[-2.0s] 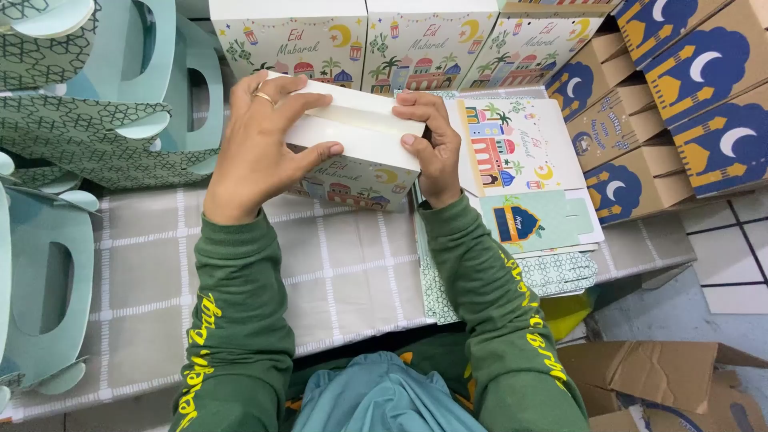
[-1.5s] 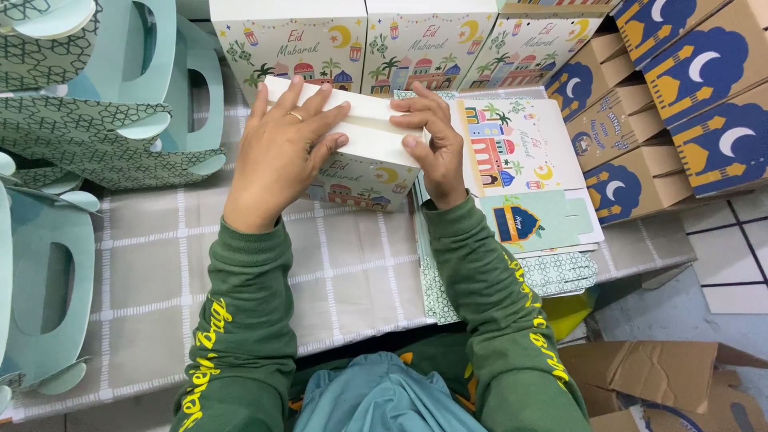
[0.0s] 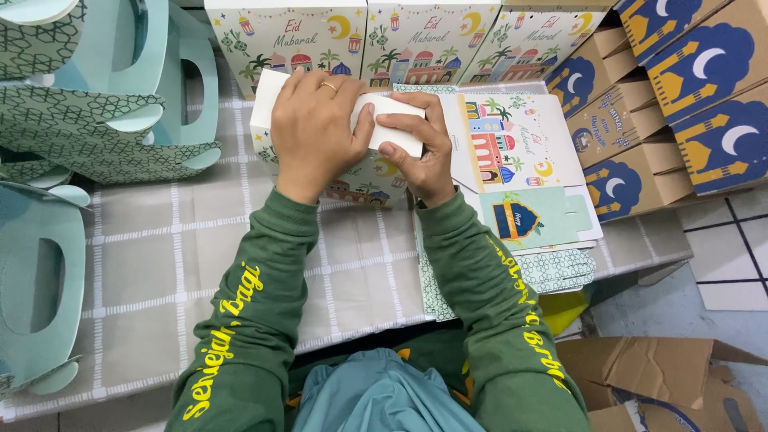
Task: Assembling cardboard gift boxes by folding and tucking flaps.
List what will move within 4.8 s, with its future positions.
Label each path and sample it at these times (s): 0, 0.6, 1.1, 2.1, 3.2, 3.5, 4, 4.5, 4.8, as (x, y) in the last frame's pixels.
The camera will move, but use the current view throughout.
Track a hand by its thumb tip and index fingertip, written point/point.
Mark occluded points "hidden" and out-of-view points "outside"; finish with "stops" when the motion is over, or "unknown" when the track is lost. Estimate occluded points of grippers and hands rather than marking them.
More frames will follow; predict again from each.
white Eid Mubarak gift box: (342, 142) (344, 140) (342, 133) (352, 198) (329, 177) (335, 176) (341, 154) (345, 151) (346, 150)
left hand: (369, 103)/(359, 91) (326, 93)/(313, 83) (374, 122)/(370, 92) (398, 223)/(381, 208) (328, 179)/(334, 145) (330, 184)/(334, 156) (327, 159)/(294, 89) (332, 155)/(311, 91) (330, 147)/(338, 116)
right hand: (383, 143)/(381, 119) (383, 147)/(382, 124) (378, 144)/(384, 117) (411, 122)/(382, 115) (381, 162)/(393, 97) (385, 169)/(389, 95) (389, 156)/(401, 104) (404, 147)/(409, 116) (400, 146)/(392, 122)

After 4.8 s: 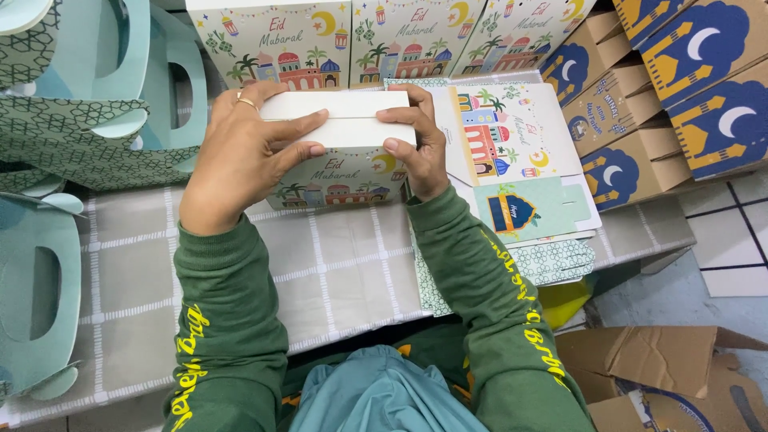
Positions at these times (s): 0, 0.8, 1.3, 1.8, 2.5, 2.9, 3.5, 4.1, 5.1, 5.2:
left hand: (318, 147)/(324, 116) (324, 146)/(324, 119) (339, 137)/(345, 102) (293, 106)/(305, 85) (296, 116)/(312, 89) (353, 135)/(328, 85) (363, 149)/(367, 114) (318, 156)/(304, 87) (303, 162)/(304, 120) (303, 162)/(298, 118)
right hand: (389, 143)/(380, 119) (355, 143)/(347, 120) (351, 144)/(355, 127) (375, 129)/(372, 117) (390, 136)/(385, 107) (388, 134)/(383, 118) (387, 138)/(382, 116) (389, 137)/(397, 116) (394, 137)/(401, 109) (397, 138)/(400, 111)

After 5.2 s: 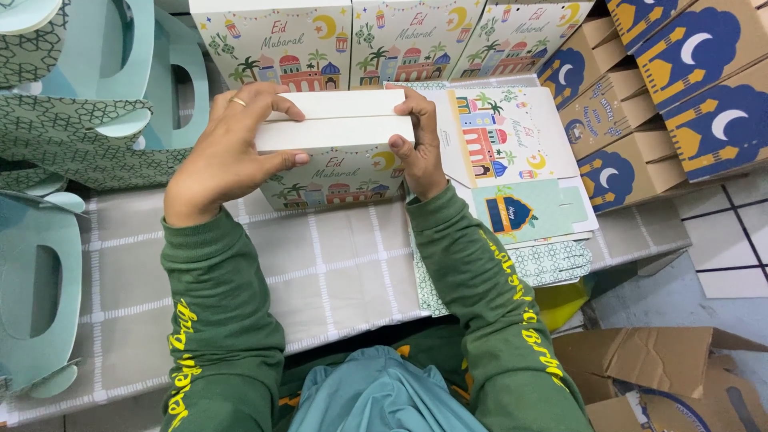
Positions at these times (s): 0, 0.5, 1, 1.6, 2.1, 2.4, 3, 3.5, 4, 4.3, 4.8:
white Eid Mubarak gift box: (334, 149) (336, 148) (338, 150) (338, 150) (330, 132) (331, 151) (367, 108) (364, 86) outside outside outside
left hand: (304, 162)/(299, 118) (311, 156)/(323, 116) (331, 158)/(319, 109) (345, 158)/(347, 117) (295, 172)/(298, 106) (282, 181)/(301, 123) (314, 173)/(253, 43) (308, 141)/(258, 30) (315, 50)/outside outside outside
right hand: (396, 139)/(400, 113) (400, 125)/(386, 112) (398, 125)/(384, 111) (363, 136)/(360, 115) (373, 141)/(397, 87) (374, 163)/(390, 95) (431, 123)/(434, 104) (471, 112)/(453, 77) (480, 100)/(453, 76) (476, 100)/(448, 75) (467, 100)/(435, 81)

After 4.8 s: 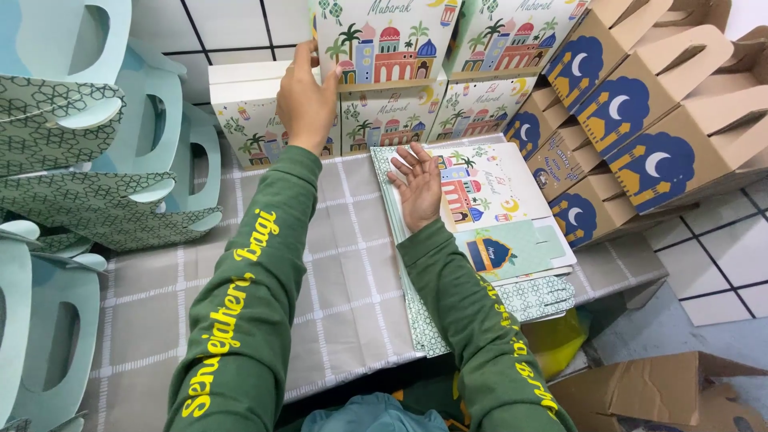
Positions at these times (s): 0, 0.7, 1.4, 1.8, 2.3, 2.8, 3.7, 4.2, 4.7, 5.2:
white Eid Mubarak gift box: (384, 38) (390, 61) stops
white Eid Mubarak gift box blank with mint side panel: (484, 205) (484, 205) (484, 205) (484, 205) (439, 204) (385, 208) (375, 127) (368, 154) (342, 158) (330, 186)
left hand: (339, 67)/(317, 47) (337, 88)/(322, 68) (325, 196)/(326, 189) (326, 199)/(329, 193) (313, 183)/(339, 184) (311, 207)/(303, 172) (331, 210)/(339, 197) (313, 195)/(319, 189) (262, 179)/(291, 162) (241, 179)/(311, 165)
right hand: (439, 158)/(412, 144) (402, 165)/(401, 161) (399, 179)/(405, 167) (403, 187)/(409, 185) (365, 199)/(366, 206) (419, 167)/(440, 134) (429, 180)/(439, 157) (485, 164)/(470, 146) (448, 181)/(443, 162) (406, 210)/(401, 188)

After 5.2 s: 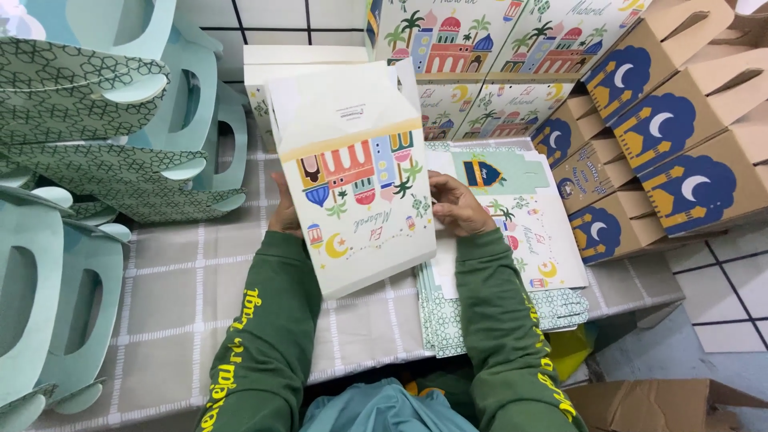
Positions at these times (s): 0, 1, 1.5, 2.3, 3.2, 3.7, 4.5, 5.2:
white Eid Mubarak gift box blank with mint side panel: (358, 178) (376, 182) (382, 202) (367, 165) (380, 152) (395, 142) (418, 182) (395, 167)
left hand: (275, 164)/(345, 156) (328, 205)/(323, 188) (327, 208)/(329, 197) (309, 174)/(306, 172) (336, 204)/(332, 189) (317, 177)/(319, 169) (333, 193)/(333, 161) (315, 184)/(316, 159)
right hand: (431, 208)/(428, 185) (435, 208)/(441, 167) (440, 204)/(440, 179) (428, 215)/(434, 196) (452, 175)/(450, 179) (465, 171)/(463, 183) (526, 174)/(489, 147) (445, 191)/(451, 173)

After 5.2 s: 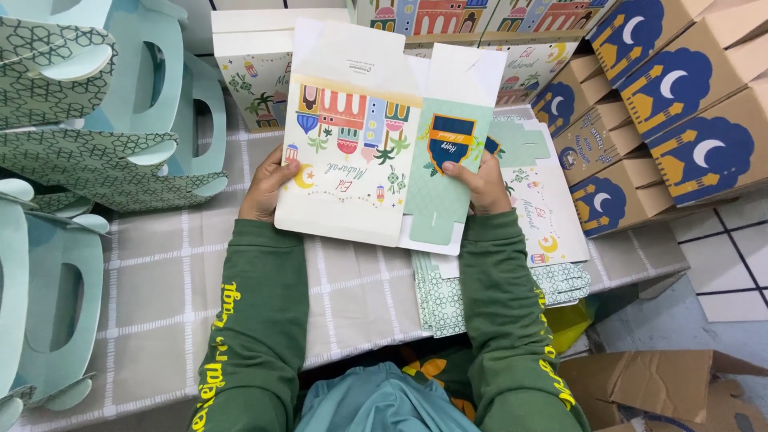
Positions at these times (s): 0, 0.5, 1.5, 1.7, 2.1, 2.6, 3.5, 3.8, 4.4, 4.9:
white Eid Mubarak gift box blank with mint side panel: (384, 142) (382, 163) (368, 170) (370, 170) (394, 137) (386, 114) (387, 113) (396, 112) (375, 112) (377, 152)
left hand: (300, 163)/(300, 137) (291, 179)/(281, 118) (319, 193)/(314, 173) (322, 194)/(316, 176) (305, 147)/(299, 146) (314, 153)/(248, 125) (308, 158)/(309, 130) (328, 154)/(349, 165) (327, 192)/(335, 159) (323, 174)/(319, 146)
right hand: (438, 166)/(445, 146) (460, 146)/(475, 116) (434, 170)/(442, 144) (432, 168)/(444, 156) (480, 135)/(466, 144) (464, 145)/(485, 116) (443, 159)/(483, 111) (433, 179)/(469, 112) (401, 191)/(453, 143) (441, 168)/(468, 133)

